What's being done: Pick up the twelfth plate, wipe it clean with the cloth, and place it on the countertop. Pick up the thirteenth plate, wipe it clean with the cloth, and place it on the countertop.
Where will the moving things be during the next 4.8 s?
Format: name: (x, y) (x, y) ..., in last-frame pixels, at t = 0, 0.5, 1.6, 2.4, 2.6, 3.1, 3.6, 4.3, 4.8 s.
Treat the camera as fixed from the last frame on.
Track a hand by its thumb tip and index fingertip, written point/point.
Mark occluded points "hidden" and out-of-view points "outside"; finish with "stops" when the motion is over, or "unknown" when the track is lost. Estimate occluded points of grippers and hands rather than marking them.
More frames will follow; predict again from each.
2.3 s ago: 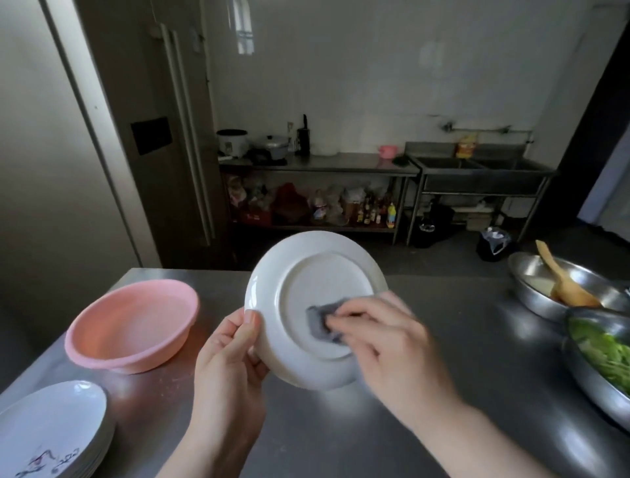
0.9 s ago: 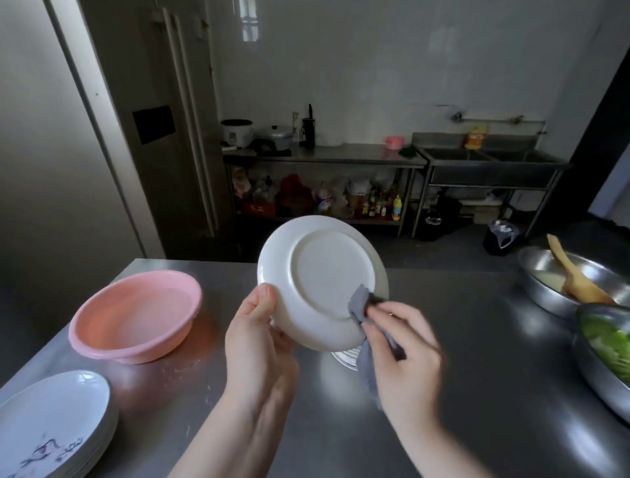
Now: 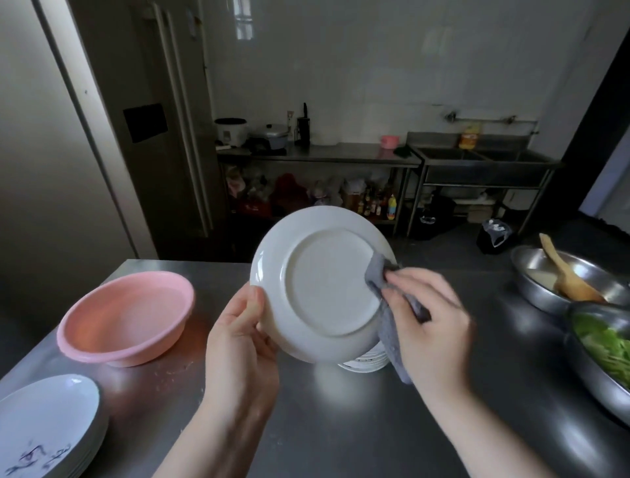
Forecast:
white plate with black calligraphy: (324, 285) (326, 332) (336, 319) (352, 315) (353, 322) (355, 324) (359, 316) stops
white plate with black calligraphy: (37, 430) (37, 430) (37, 430) (37, 430) (37, 430) (37, 430) (37, 430) (14, 441) (28, 440)
gray cloth: (390, 307) (319, 286) (315, 367) (455, 376) (447, 382) (443, 388) (339, 434) (92, 466) (47, 476)
left hand: (262, 287)/(281, 276) (287, 305)/(301, 290) (291, 325)/(300, 328) (359, 320)/(372, 316) (364, 341)/(374, 337) (367, 342)/(372, 340) (211, 465)/(211, 439) outside outside
right hand: (390, 285)/(386, 273) (325, 273)/(311, 264) (324, 352)/(311, 339) (456, 359)/(455, 346) (448, 365)/(447, 352) (441, 371)/(440, 356) (329, 420)/(323, 413) (90, 461)/(69, 459) (54, 459)/(30, 455)

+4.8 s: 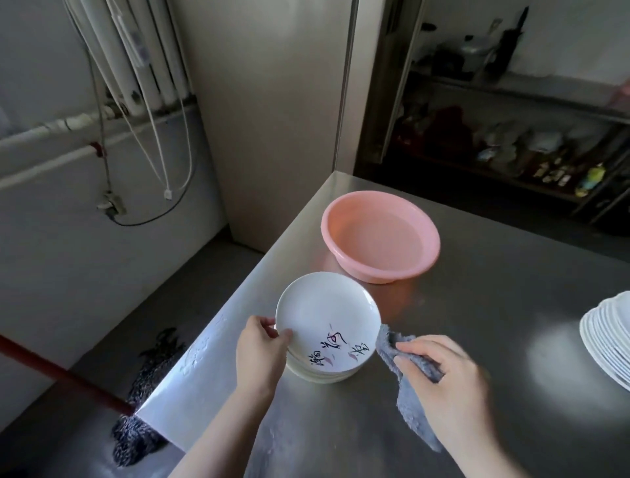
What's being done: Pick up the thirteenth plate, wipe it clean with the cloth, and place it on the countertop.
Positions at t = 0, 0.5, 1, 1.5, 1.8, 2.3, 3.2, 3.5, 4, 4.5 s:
white plate with black calligraphy: (328, 322) (349, 317) (603, 443) outside outside outside outside outside outside outside
gray cloth: (408, 382) (453, 388) outside outside outside outside outside outside outside outside
left hand: (289, 330)/(278, 323) (301, 327)/(291, 318) (501, 415)/(497, 404) outside outside outside outside/(594, 472) outside outside outside
right hand: (399, 365)/(395, 357) (446, 368)/(446, 360) outside outside outside outside outside outside outside outside

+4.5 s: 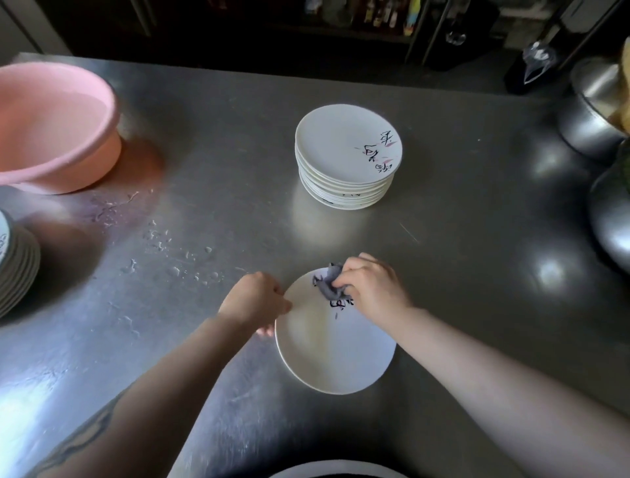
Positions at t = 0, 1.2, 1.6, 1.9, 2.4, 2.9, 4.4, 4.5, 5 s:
white plate with black calligraphy: (336, 330) (337, 326) (331, 315) (332, 319) (332, 324) (334, 321) hidden hidden hidden
gray cloth: (331, 284) (325, 283) (360, 314) (324, 366) (415, 367) (411, 381) hidden hidden hidden
left hand: (282, 308)/(274, 313) (302, 291)/(283, 298) (283, 296)/(272, 308) (284, 303)/(272, 315) (329, 391)/(323, 383) (328, 369)/(324, 368) unknown
right hand: (349, 290)/(334, 290) (337, 285)/(325, 285) (370, 314)/(354, 311) (323, 360)/(311, 354) (409, 347)/(405, 335) (403, 359)/(400, 350) unknown

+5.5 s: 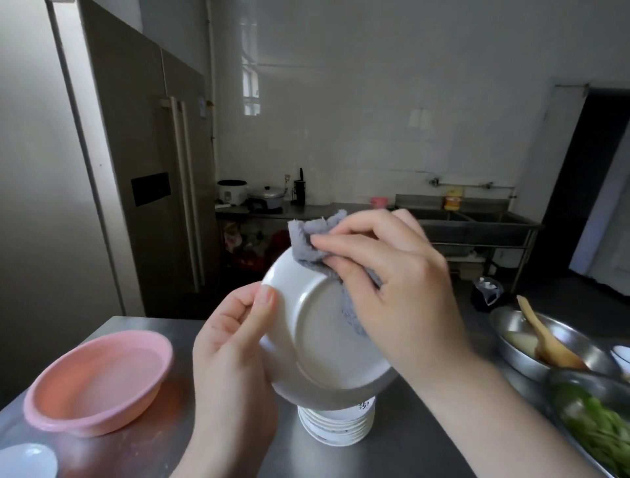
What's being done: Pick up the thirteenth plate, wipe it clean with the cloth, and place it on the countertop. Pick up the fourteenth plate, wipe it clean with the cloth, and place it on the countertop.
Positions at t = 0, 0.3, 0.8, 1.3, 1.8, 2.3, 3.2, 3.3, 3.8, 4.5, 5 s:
white plate with black calligraphy: (335, 320) (326, 316) (307, 284) (306, 287) (306, 288) (325, 350) (319, 375) (326, 378) (336, 383) (334, 386) (336, 381)
gray cloth: (330, 258) (344, 258) (352, 352) (335, 340) (364, 345) (316, 302) (411, 455) (418, 456) (421, 469) (412, 472) outside
left hand: (271, 294)/(283, 296) (261, 294)/(276, 302) (243, 279)/(266, 272) (242, 289)/(274, 292) (240, 293)/(257, 290) (280, 319)/(290, 322) (335, 379)/(331, 384) (341, 383)/(335, 389) (350, 402)/(347, 404) (343, 423)/(345, 415) outside
right hand: (337, 247)/(324, 232) (353, 247)/(338, 235) (356, 331)/(351, 319) (347, 333)/(335, 327) (365, 320)/(358, 309) (314, 291)/(303, 283) (406, 426)/(405, 415) (411, 429)/(411, 417) (416, 446)/(415, 434) (408, 450)/(406, 437) outside

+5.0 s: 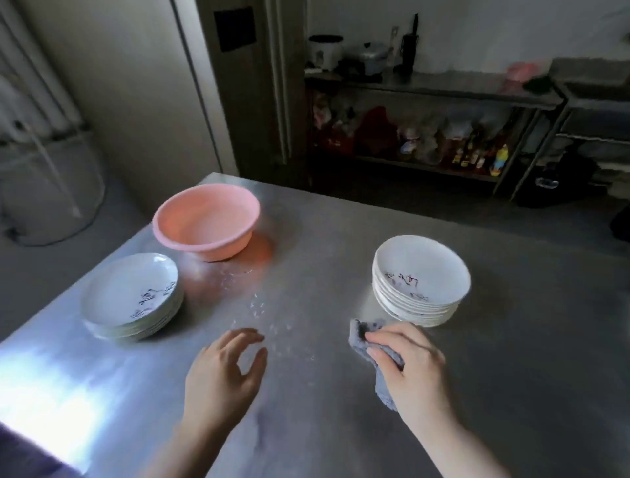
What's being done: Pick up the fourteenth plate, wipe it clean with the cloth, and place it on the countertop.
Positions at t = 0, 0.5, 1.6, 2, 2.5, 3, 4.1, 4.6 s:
white plate with black calligraphy: (130, 289) (130, 289) (136, 297) (153, 289) (318, 389) (366, 441) (365, 444) (365, 452)
gray cloth: (376, 355) (186, 339) (140, 307) (178, 319) (350, 424) outside (361, 396) (369, 400)
left hand: (266, 357)/(266, 346) (79, 354)/(79, 346) (73, 307)/(61, 314) (88, 295)/(82, 281) (266, 379)/(265, 366) (315, 444)/(310, 435) (327, 401)/(331, 381) (323, 403)/(323, 392)
right hand: (375, 355)/(366, 341) (193, 341)/(179, 330) (147, 304)/(135, 295) (185, 314)/(173, 304) (352, 408)/(346, 398) (419, 470)/(413, 458) (373, 403)/(364, 398) (383, 404)/(369, 403)

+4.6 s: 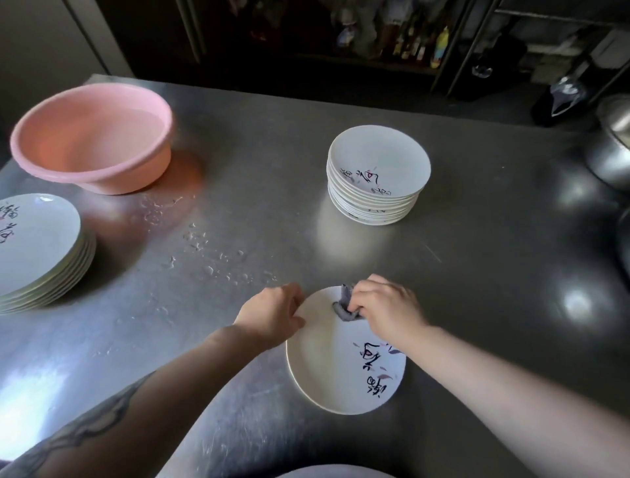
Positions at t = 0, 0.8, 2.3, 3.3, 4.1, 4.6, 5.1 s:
white plate with black calligraphy: (345, 350) (337, 349) (346, 346) (345, 336) (341, 326) (341, 326) (344, 317)
gray cloth: (346, 305) (343, 301) (340, 300) (341, 294) (399, 374) (406, 389) (416, 376)
left hand: (300, 317)/(298, 307) (294, 315)/(293, 308) (320, 300)/(305, 298) (321, 294)/(300, 298) (297, 309)/(287, 305) (329, 390)/(328, 381) (335, 350)/(329, 347)
right hand: (360, 306)/(346, 307) (364, 322)/(349, 313) (348, 301)/(334, 299) (350, 295)/(335, 291) (391, 355)/(382, 344) (400, 371)/(393, 356) (411, 357)/(406, 343)

